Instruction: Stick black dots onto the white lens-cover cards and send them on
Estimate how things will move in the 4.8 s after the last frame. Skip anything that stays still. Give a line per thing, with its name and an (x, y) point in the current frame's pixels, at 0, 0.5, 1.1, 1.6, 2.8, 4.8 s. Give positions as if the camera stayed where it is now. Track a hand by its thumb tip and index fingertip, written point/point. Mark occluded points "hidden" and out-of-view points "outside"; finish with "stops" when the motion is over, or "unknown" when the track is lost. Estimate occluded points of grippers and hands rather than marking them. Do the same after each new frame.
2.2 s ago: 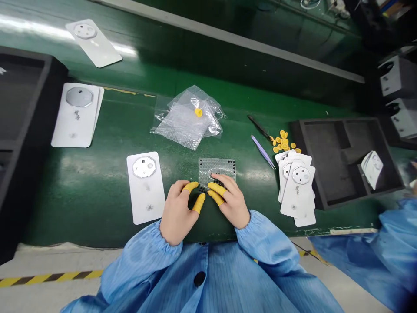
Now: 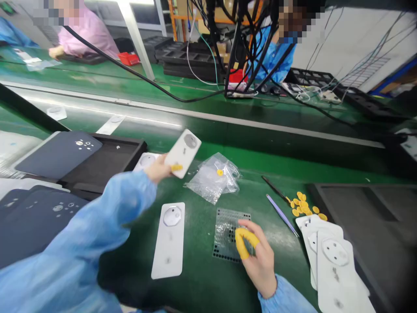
clear sheet of black dots: (232, 235) (232, 235) (232, 235) (232, 235) (234, 227) (230, 223)
white lens-cover card: (183, 153) (216, 259) (210, 251) (205, 248) (214, 248) (205, 255)
left hand: (190, 162)/(184, 157) (216, 263)/(216, 230) (213, 278)/(210, 238) unknown
right hand: (240, 235)/(236, 230) (223, 253)/(219, 249) (222, 262)/(214, 249) (213, 267)/(209, 237) (225, 254)/(218, 247) (207, 261)/(200, 236)

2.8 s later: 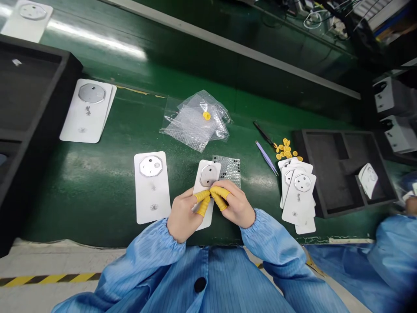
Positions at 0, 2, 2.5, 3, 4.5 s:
clear sheet of black dots: (227, 172) (222, 170) (222, 170) (219, 169) (217, 166)
white lens-cover card: (205, 193) (199, 202) (304, 191) (296, 189) (296, 189)
white lens-cover card: (152, 187) (152, 187) (151, 183) (129, 187) (192, 194)
left hand: (205, 199)/(212, 194) (198, 214)/(197, 185) (173, 186)/(142, 164) (135, 183)/(101, 155) (198, 192)/(201, 186)
right hand: (215, 197)/(209, 192) (199, 206)/(190, 184) (301, 180)/(321, 165) (216, 191)/(215, 176) (204, 193)/(200, 185)

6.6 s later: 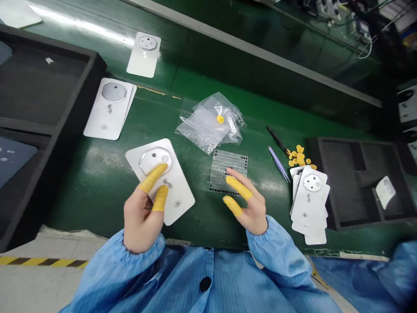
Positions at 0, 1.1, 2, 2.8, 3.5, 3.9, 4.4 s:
white lens-cover card: (161, 181) (208, 196) hidden (206, 213) (213, 221) (213, 213) (310, 198)
left hand: (169, 190)/(169, 174) (209, 196)/(216, 188) unknown
right hand: (223, 197)/(225, 178) (222, 194)/(213, 190) (215, 194)/(206, 182) (209, 213)/(201, 195) (218, 221)/(207, 195) (218, 199)/(232, 169) (309, 194)/(328, 180)

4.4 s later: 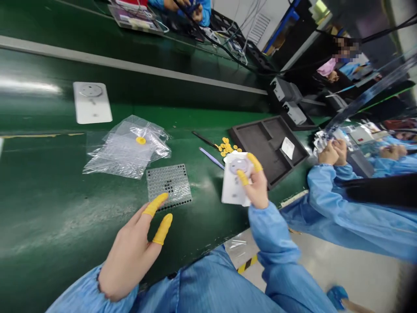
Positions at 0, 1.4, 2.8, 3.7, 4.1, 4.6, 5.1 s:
clear sheet of black dots: (169, 186) (153, 206) (143, 191) (143, 191) (141, 211) (134, 197) (126, 223)
white lens-cover card: (92, 103) (123, 210) (142, 224) (97, 230) (109, 230) (134, 225) (112, 233)
left hand: (166, 218)/(167, 200) (121, 230)/(134, 220) (140, 244)/(118, 221) (94, 248)/(58, 229) (109, 230)/(117, 222) (130, 224)/(143, 222) unknown
right hand: (237, 175)/(245, 159) (169, 226)/(152, 219) (144, 217)/(117, 212) (150, 221)/(136, 204) (156, 218)/(144, 210) (138, 221)/(123, 223) unknown

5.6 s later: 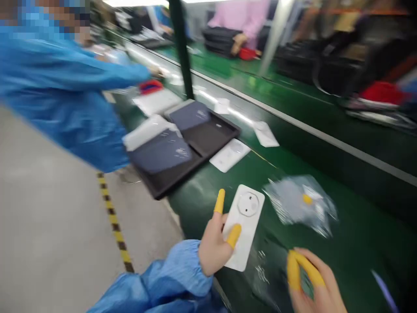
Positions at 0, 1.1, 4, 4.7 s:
white lens-cover card: (243, 226) (295, 267) hidden hidden
left hand: (246, 229)/(243, 214) (278, 282)/(293, 274) unknown
right hand: (290, 269)/(293, 254) (303, 285)/(311, 261) unknown

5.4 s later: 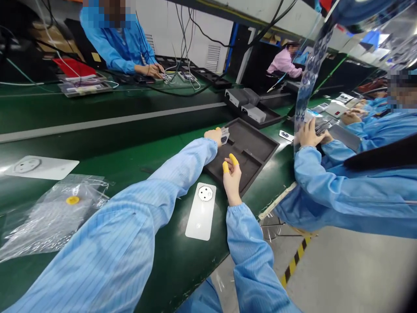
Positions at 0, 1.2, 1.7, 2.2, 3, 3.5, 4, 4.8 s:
clear sheet of black dots: (64, 311) (64, 311) (64, 311) (64, 311) (58, 299) outside (62, 309) outside
white lens-cover card: (40, 168) hidden hidden (6, 170) outside (132, 303) (114, 308) outside
stack of white lens-cover cards: (223, 136) (201, 141) stops
white lens-cover card: (201, 211) (208, 212) (231, 152) (210, 152) stops
right hand: (225, 163)/(229, 154) (203, 247)/(191, 232) (222, 153)/(228, 148) (108, 191)/(104, 172) outside/(68, 306) outside outside outside

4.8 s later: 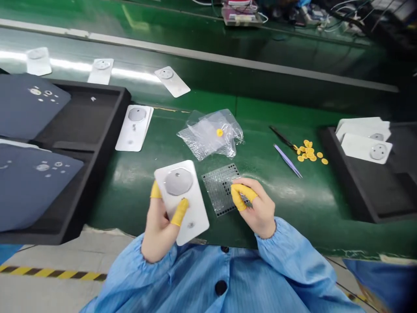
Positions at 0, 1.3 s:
white lens-cover card: (182, 201) (166, 199)
left hand: (189, 200)/(161, 172) (172, 194)/(174, 187)
right hand: (233, 194)/(229, 185) (223, 198)/(217, 185)

